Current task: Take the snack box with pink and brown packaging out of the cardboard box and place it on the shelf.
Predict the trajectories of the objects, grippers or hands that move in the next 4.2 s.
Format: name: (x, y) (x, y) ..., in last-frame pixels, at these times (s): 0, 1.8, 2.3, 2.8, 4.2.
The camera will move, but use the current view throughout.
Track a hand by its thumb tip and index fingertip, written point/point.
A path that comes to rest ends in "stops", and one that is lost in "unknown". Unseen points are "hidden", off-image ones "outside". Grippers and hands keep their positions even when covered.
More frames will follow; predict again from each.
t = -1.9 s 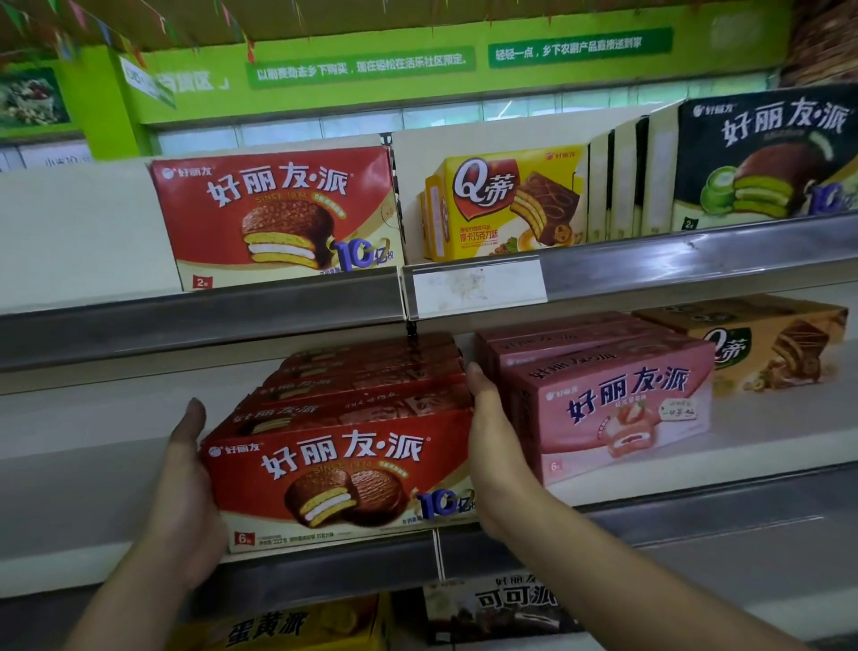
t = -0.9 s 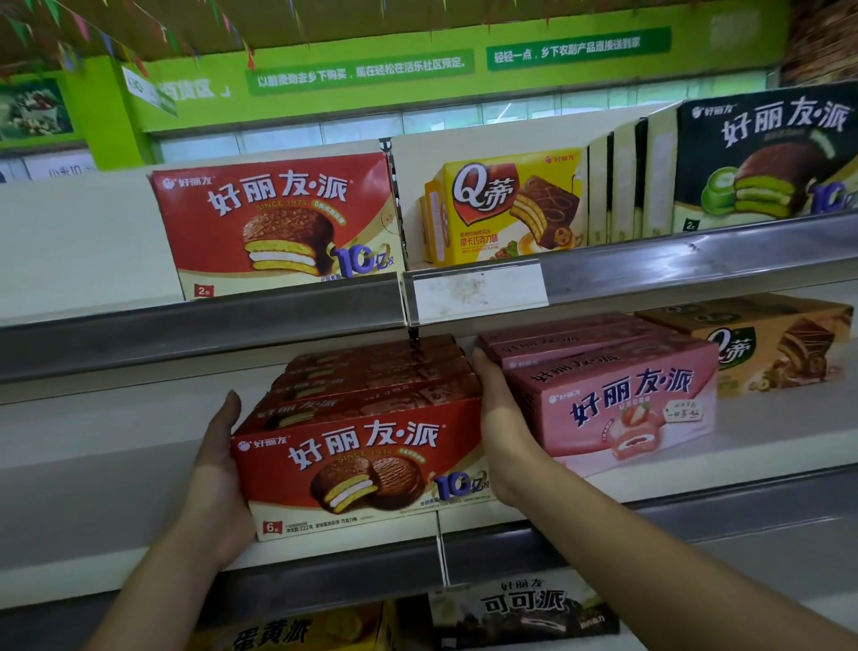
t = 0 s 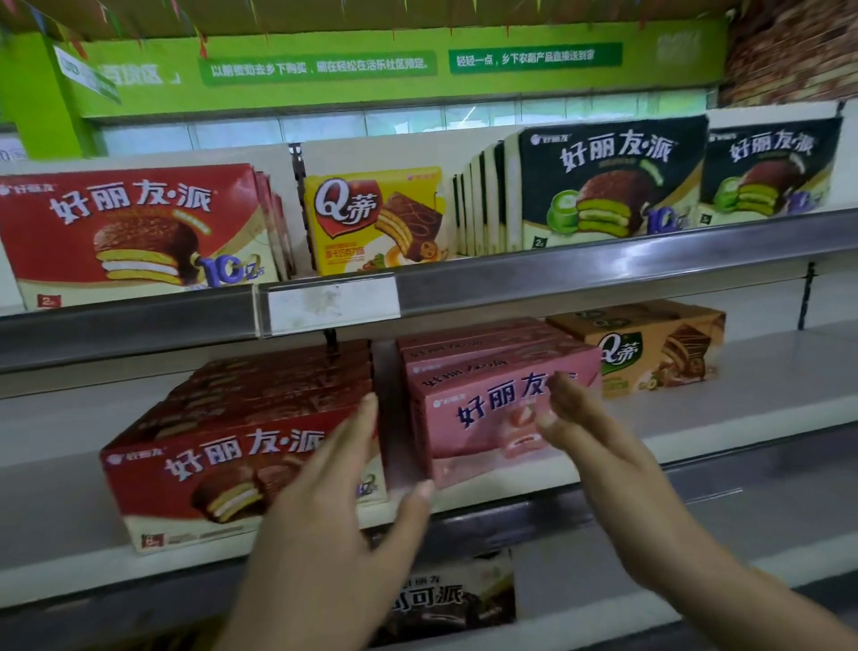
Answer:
row of slim red Choco Pie boxes: (137, 239) (137, 239) (137, 239) (153, 242) (160, 239)
left hand: (445, 492)/(379, 378) (103, 367)/(26, 124) (85, 266)/(48, 195) (85, 294)/(137, 257) (376, 193)/(372, 129)

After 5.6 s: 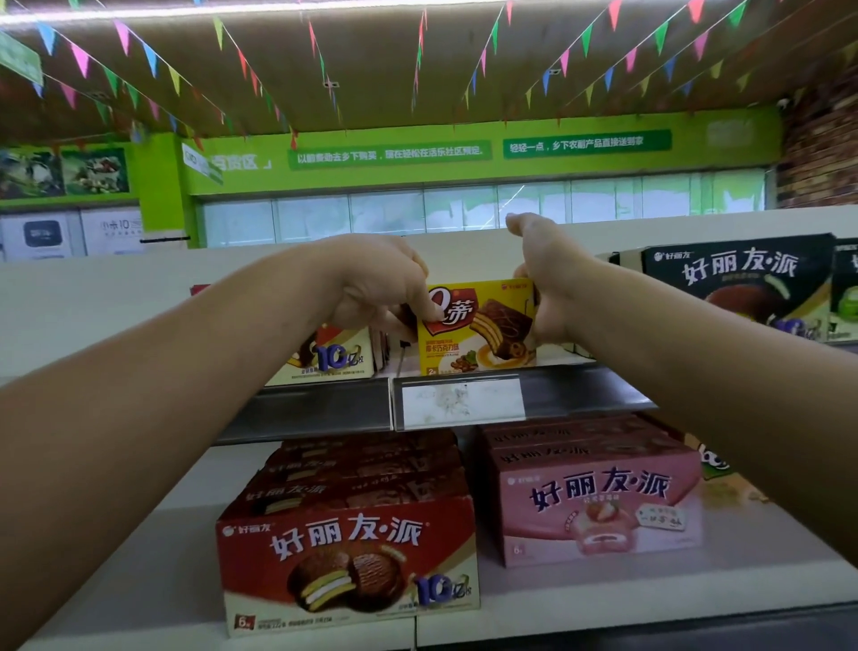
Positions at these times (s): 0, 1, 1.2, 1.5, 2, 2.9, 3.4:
row of yellow Q cake boxes: (476, 328) (476, 325) (492, 314) (492, 314) (492, 314) (492, 314) (472, 327)
left hand: (437, 315)/(438, 295) (463, 236)/(425, 275) (447, 200)/(411, 236) (531, 120)/(481, 161) (636, 148)/(583, 175) (472, 190)/(412, 251) (464, 225)/(425, 272)
right hand: (503, 224)/(506, 271) (505, 221)/(494, 275) (533, 165)/(531, 187) (702, 12)/(648, 66) (827, 136)/(766, 192) unknown

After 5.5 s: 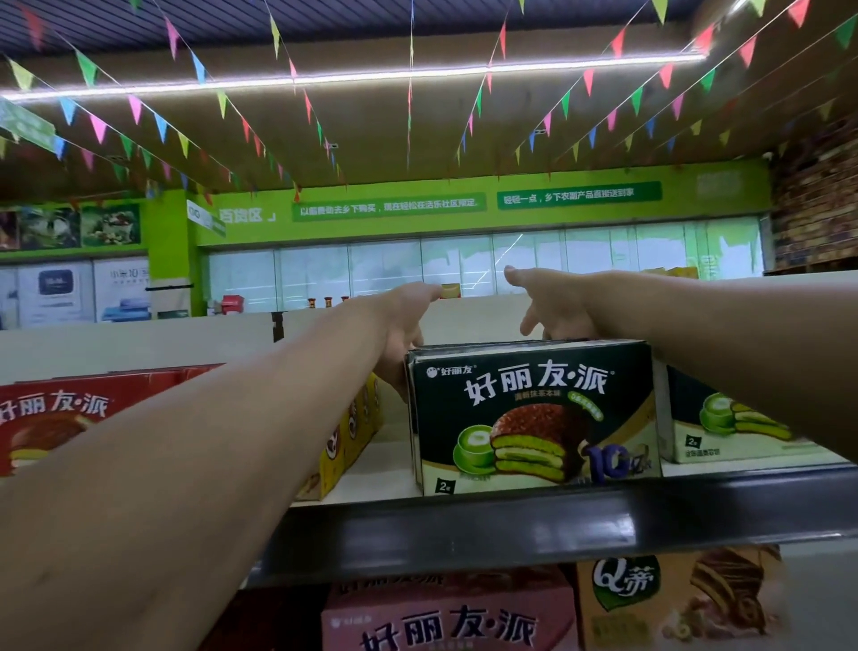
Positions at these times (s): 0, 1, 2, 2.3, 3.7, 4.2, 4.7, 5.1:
row of dark green matcha pie boxes: (534, 416) (536, 419) (527, 423) (497, 420) (492, 417) (460, 397) stops
left hand: (448, 295)/(426, 355) (436, 269)/(396, 317) (433, 311)/(480, 368) (404, 314)/(446, 361) (426, 325)/(437, 359) (447, 187)/(425, 178) (728, 154)/(670, 163) (770, 230)/(677, 243)
right hand: (502, 277)/(529, 325) (482, 263)/(501, 320) (586, 287)/(571, 345) (549, 295)/(544, 341) (546, 313)/(524, 363) (614, 197)/(597, 218) (808, 203)/(768, 228) outside/(845, 253)

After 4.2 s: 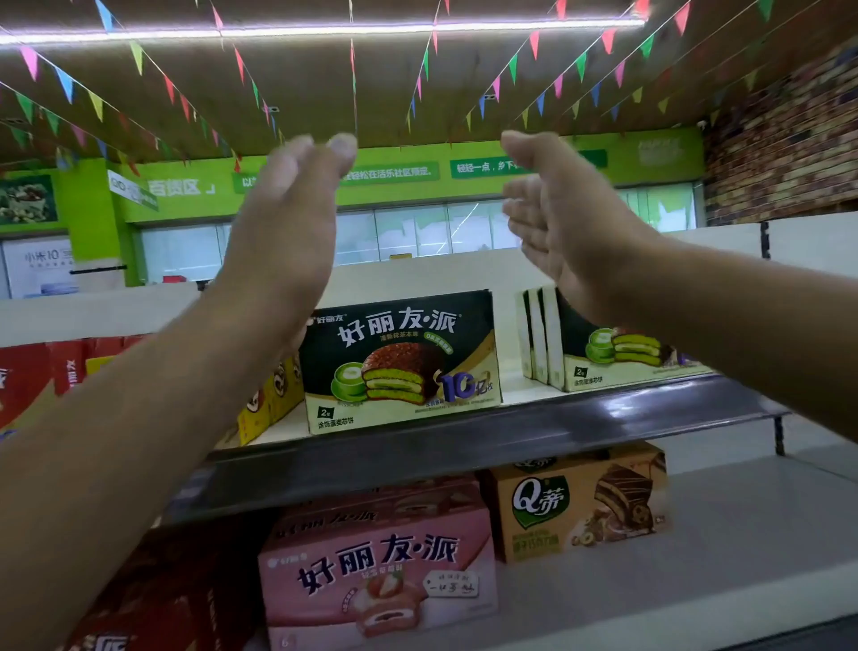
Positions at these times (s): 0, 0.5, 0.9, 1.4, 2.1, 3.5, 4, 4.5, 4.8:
row of dark green matcha pie boxes: (630, 342) (630, 342) (630, 342) (672, 323) (608, 319) (586, 327) (629, 340) (693, 428) hidden
left hand: (334, 137)/(322, 130) (580, 104)/(549, 116) (629, 177)/(570, 195) (612, 229)/(535, 263) (547, 241)/(494, 273) (549, 254)/(504, 252) (605, 256)/(562, 255) (636, 450)/(637, 477) outside
right hand: (494, 147)/(497, 172) (667, 154)/(648, 181) (724, 173)/(709, 203) (687, 243)/(639, 292) (616, 242)/(595, 289) (605, 317)/(618, 306) (603, 324)/(605, 260) (659, 546)/(623, 416) outside/(621, 632)

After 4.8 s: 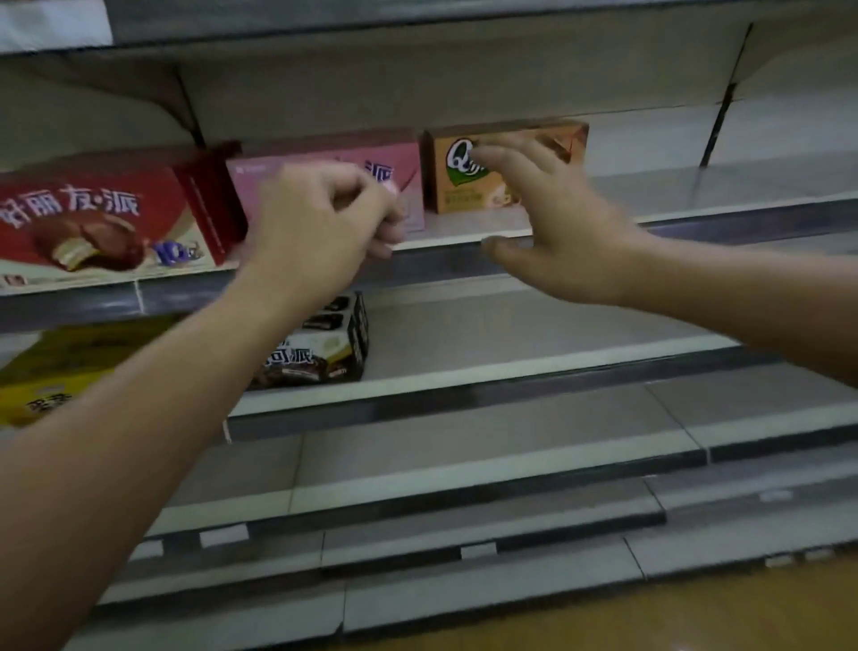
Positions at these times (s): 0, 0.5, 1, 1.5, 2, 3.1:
row of white and brown cocoa pie boxes: (311, 349) (311, 349) (311, 349) (311, 349) (292, 348) (315, 326)
left hand: (383, 187)/(398, 220) (264, 352)/(274, 363) (243, 377)/(247, 386) (240, 392)/(206, 339) (260, 370)/(198, 294) (273, 362)/(259, 330)
right hand: (489, 239)/(477, 152) (385, 358)/(380, 290) (347, 390)/(318, 344) (312, 388)/(359, 314) (313, 387)/(356, 324) (336, 354)/(331, 322)

